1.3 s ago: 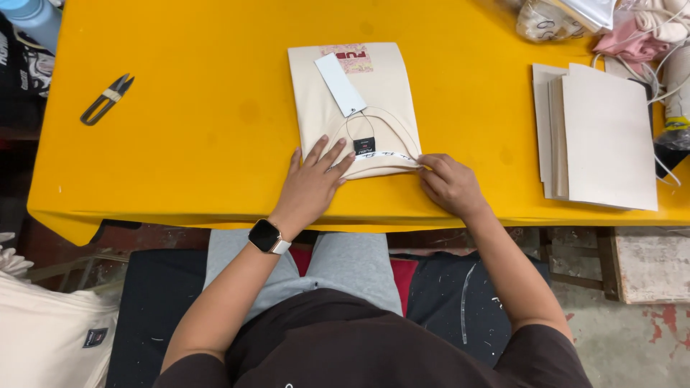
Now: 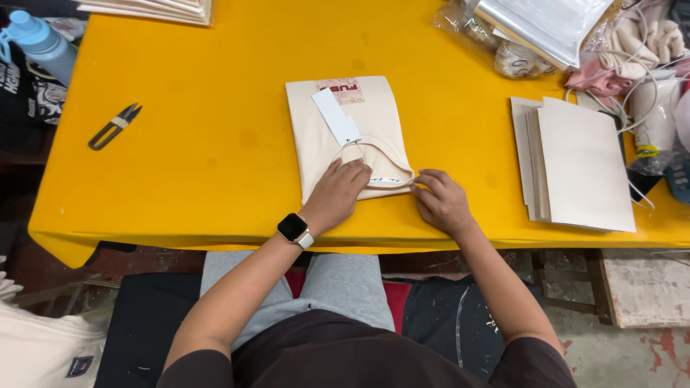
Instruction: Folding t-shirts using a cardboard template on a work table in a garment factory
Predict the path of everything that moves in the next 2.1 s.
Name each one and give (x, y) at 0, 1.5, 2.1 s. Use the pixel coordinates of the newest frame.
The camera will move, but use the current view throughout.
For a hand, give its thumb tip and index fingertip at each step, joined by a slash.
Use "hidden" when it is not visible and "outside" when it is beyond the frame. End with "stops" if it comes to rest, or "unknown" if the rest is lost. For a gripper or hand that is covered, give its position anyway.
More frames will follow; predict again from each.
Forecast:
folded cream t-shirt with tag: (348, 138) (259, 214) (234, 160)
left hand: (358, 184)/(369, 182) (201, 235)/(198, 200) (195, 204)/(190, 179)
right hand: (414, 188)/(415, 193) (364, 204)/(367, 206) (321, 136)/(315, 129)

